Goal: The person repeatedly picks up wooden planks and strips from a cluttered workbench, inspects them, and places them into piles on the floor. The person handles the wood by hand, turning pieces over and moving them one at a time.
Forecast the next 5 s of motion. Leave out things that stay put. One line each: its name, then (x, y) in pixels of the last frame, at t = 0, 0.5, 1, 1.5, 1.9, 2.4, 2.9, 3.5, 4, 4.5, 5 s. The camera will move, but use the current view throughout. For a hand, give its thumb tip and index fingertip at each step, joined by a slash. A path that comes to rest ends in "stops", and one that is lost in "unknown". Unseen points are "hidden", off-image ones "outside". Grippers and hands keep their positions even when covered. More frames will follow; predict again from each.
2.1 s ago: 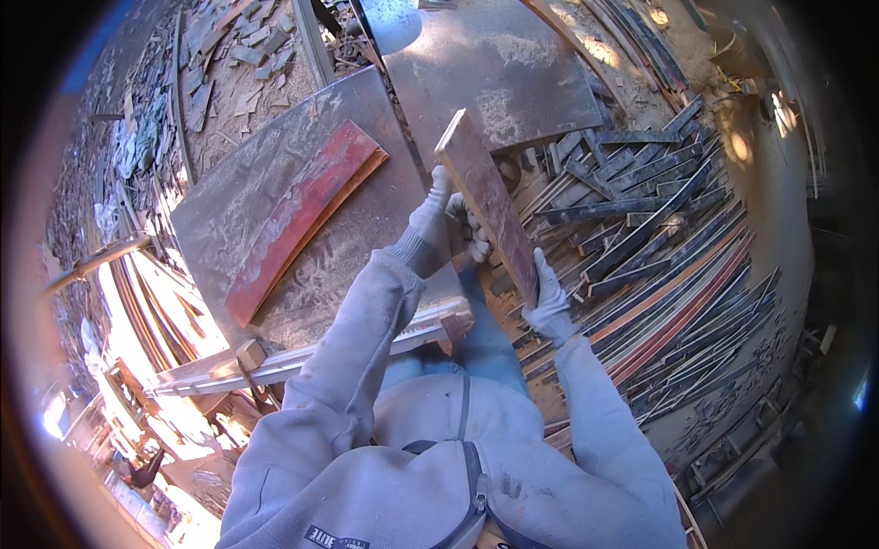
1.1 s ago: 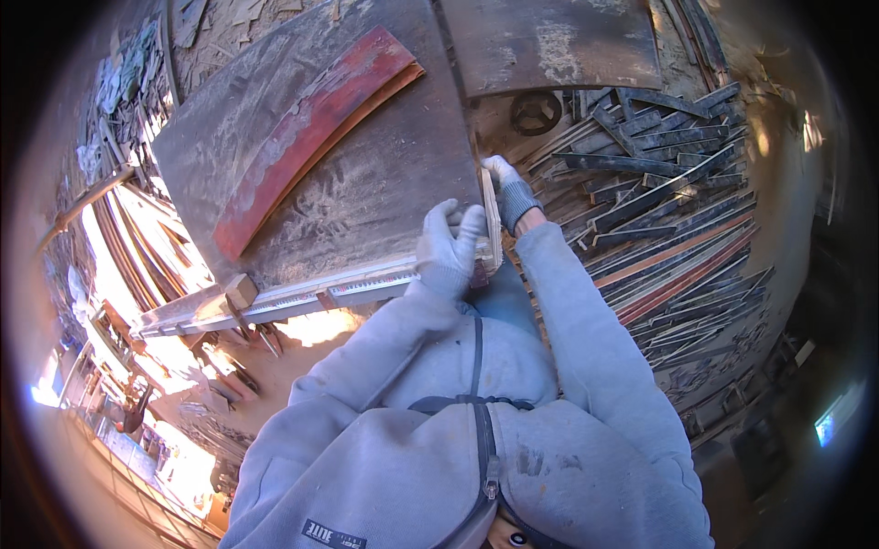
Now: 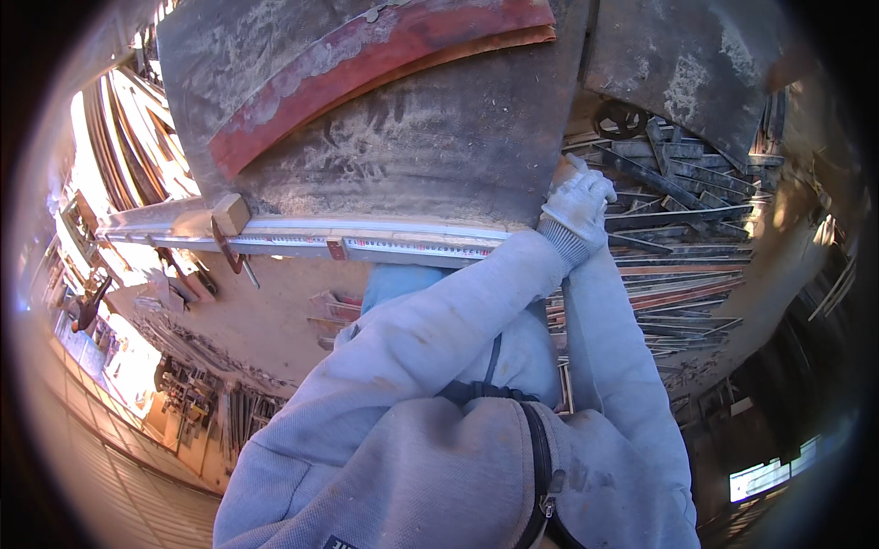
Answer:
worn red plank: (564, 176) (593, 192) (604, 207) (599, 137) (557, 134) (577, 180) (558, 145) (571, 153) (542, 152) (540, 150) (574, 208)
left hand: (598, 204)/(607, 193) (603, 148)/(619, 129) outside (418, 109)/(413, 99) (433, 118)/(428, 106) (451, 127)/(448, 114) (434, 130)/(432, 119) (437, 137)/(437, 125) (451, 144)/(453, 128) (445, 146)/(446, 132) (582, 200)/(556, 150)
right hand: (579, 173)/(552, 178) (585, 252)/(663, 229) (574, 276)/(607, 212) (580, 233)/(618, 197) (564, 236)/(592, 208) (562, 276)/(598, 209) (564, 241)/(589, 196) (564, 253)/(600, 197) (559, 244)/(575, 196) (557, 246)/(586, 213) (566, 314)/(566, 250)

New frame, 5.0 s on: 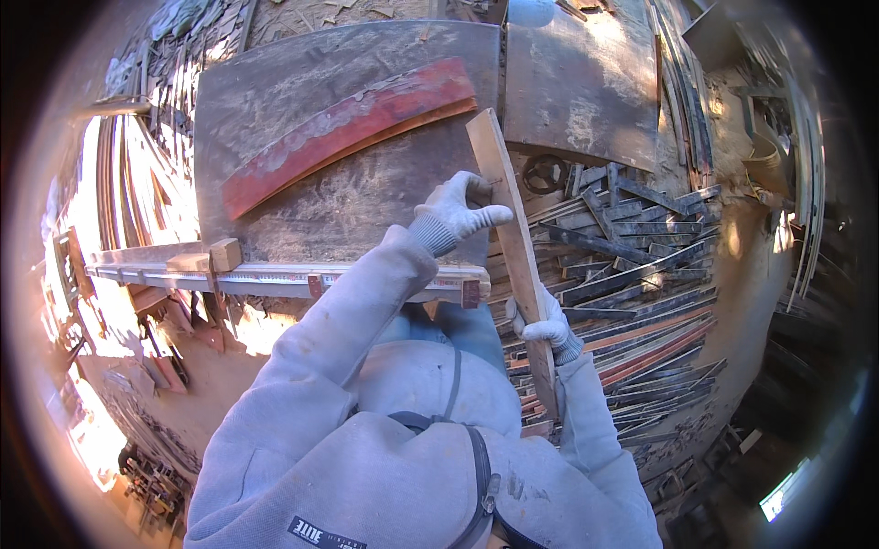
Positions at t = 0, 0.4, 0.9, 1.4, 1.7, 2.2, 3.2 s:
worn red plank: (514, 240) (517, 241) (509, 201) (490, 213) (490, 203) (496, 213) (441, 205)
left hand: (511, 215)/(489, 190) (515, 220)/(495, 211) (465, 192)/(460, 172) (356, 204)/(353, 203) (466, 217)/(450, 176) (471, 223)/(461, 182) (419, 185)/(415, 183)
right hand: (525, 334)/(515, 282) (519, 323)/(531, 260) (523, 304)/(550, 253) (521, 287)/(522, 242) (520, 287)/(531, 247) (519, 293)/(524, 251) (508, 292)/(500, 231)

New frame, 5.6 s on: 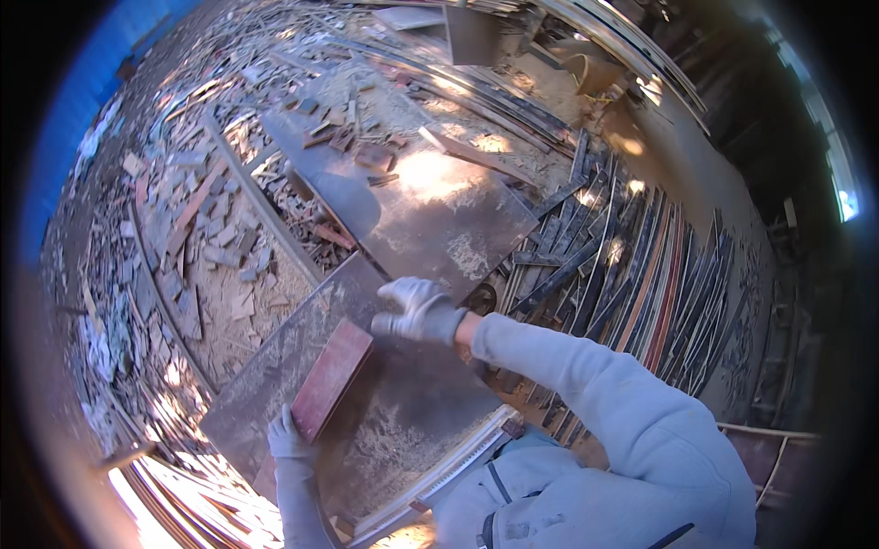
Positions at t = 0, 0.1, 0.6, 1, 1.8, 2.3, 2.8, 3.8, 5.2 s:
worn red plank: (330, 380) (311, 389) (300, 418) stops
long orange plank: (474, 155) (474, 155) (492, 230) (495, 239) (454, 343) (432, 394) (474, 410) (439, 374) (487, 284)
sliding metal saw table with ruler fence: (364, 398) (364, 398) (364, 398) (364, 398) (364, 398) (364, 398) (364, 398) (312, 380) (308, 445)
left hand: (325, 443)/(287, 405) (309, 444)/(264, 408) (392, 356)/(362, 345) (380, 357)/(345, 350) (325, 453)/(328, 448) (328, 491)/(319, 489) (479, 474)/(439, 441) (442, 447)/(399, 404) (506, 328)/(481, 266)
right hand: (385, 325)/(377, 284) (451, 198)/(440, 213) (467, 266)/(456, 276) (493, 216)/(484, 236) (476, 350)/(464, 319) (521, 304)/(498, 279) (557, 336)/(533, 321) (526, 295)/(499, 277) (655, 128)/(626, 121)

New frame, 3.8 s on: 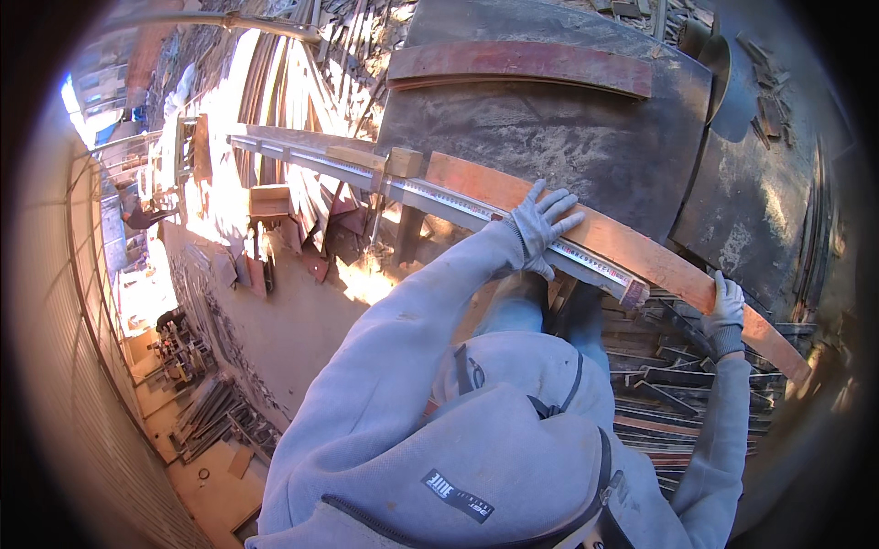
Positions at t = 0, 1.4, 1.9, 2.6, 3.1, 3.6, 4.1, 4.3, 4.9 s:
long orange plank: (618, 244) (761, 264) (638, 247) (669, 216) (693, 112) (601, 81) (632, 202) (601, 208) (591, 205)
sliding metal saw table with ruler fence: (543, 117) (535, 125) (537, 123) (607, 76) outside (608, 7) (595, 84) (569, 94) (592, 99)
left hand: (549, 277)/(578, 214) (744, 300)/(804, 256) (599, 291)/(620, 219) (605, 229)/(619, 170) (634, 118)/(649, 69) (638, 144)/(649, 82) (614, 244)/(628, 191) (603, 258)/(620, 204) (602, 259)/(625, 204)

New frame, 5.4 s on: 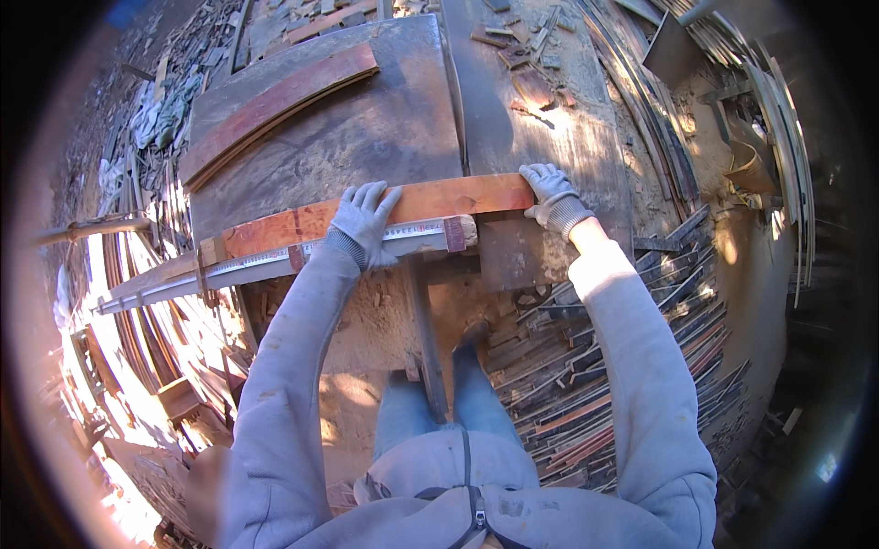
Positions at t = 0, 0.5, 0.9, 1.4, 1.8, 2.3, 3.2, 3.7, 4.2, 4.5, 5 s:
long orange plank: (378, 209) (353, 216) (368, 224) (376, 227) (392, 236) (386, 295) (318, 273) (268, 165) (284, 171) stops
small orange wood offcut: hidden (523, 197) (493, 359) (496, 317) (497, 299) (479, 343) hidden hidden hidden hidden hidden
sliding metal saw table with ruler fence: (330, 121) (332, 123) (343, 130) (322, 200) stops
left hand: (401, 249)/(396, 186) (394, 236)/(395, 172) (396, 263)/(405, 193) (370, 281)/(383, 212) (366, 298)/(367, 233) (375, 346)/(362, 285) (341, 313)/(334, 248) (270, 197)/(266, 143) (352, 214)/(346, 160) (511, 242)/(545, 193) (581, 171)/(593, 134)
right hand: (528, 212)/(522, 167) (541, 230)/(558, 207) (545, 311)/(513, 315) (502, 376)/(496, 377) (492, 331)/(505, 326) (500, 333)/(508, 330) (462, 256)/(469, 249) (473, 268)/(474, 263) outside (711, 527)/(731, 524) (674, 228)/(686, 204)

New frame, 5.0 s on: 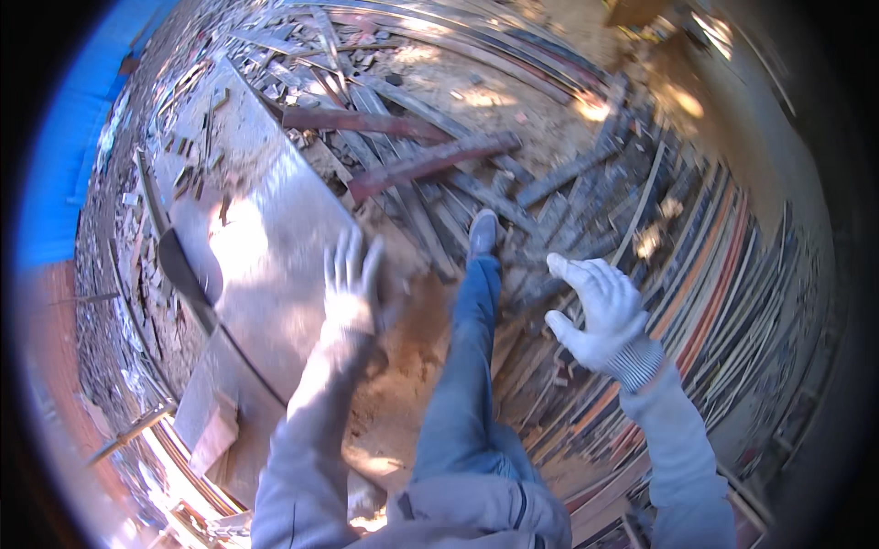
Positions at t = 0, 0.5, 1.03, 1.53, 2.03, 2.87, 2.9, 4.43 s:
dusty dark red plank: (433, 163) (428, 165) (355, 125) (349, 125) (346, 123) (465, 94) (478, 97) (501, 180)
dark red plank: (364, 122) (364, 122) hidden hidden hidden hidden hidden (556, 214)
left hand: (401, 292)/(378, 243) (393, 383)/(410, 363) (404, 336)/(411, 303) (413, 357)/(425, 324) (405, 346)/(418, 308) (430, 321)/(409, 273) (429, 321)/(410, 273) (452, 296)/(387, 244)
right hand: (548, 319)/(554, 263) (451, 191)/(433, 161) (392, 147)/(392, 112) (376, 148)/(374, 108) (365, 133)/(359, 123) (478, 103)/(475, 100) (493, 106)/(489, 104) (602, 319)/(560, 291)

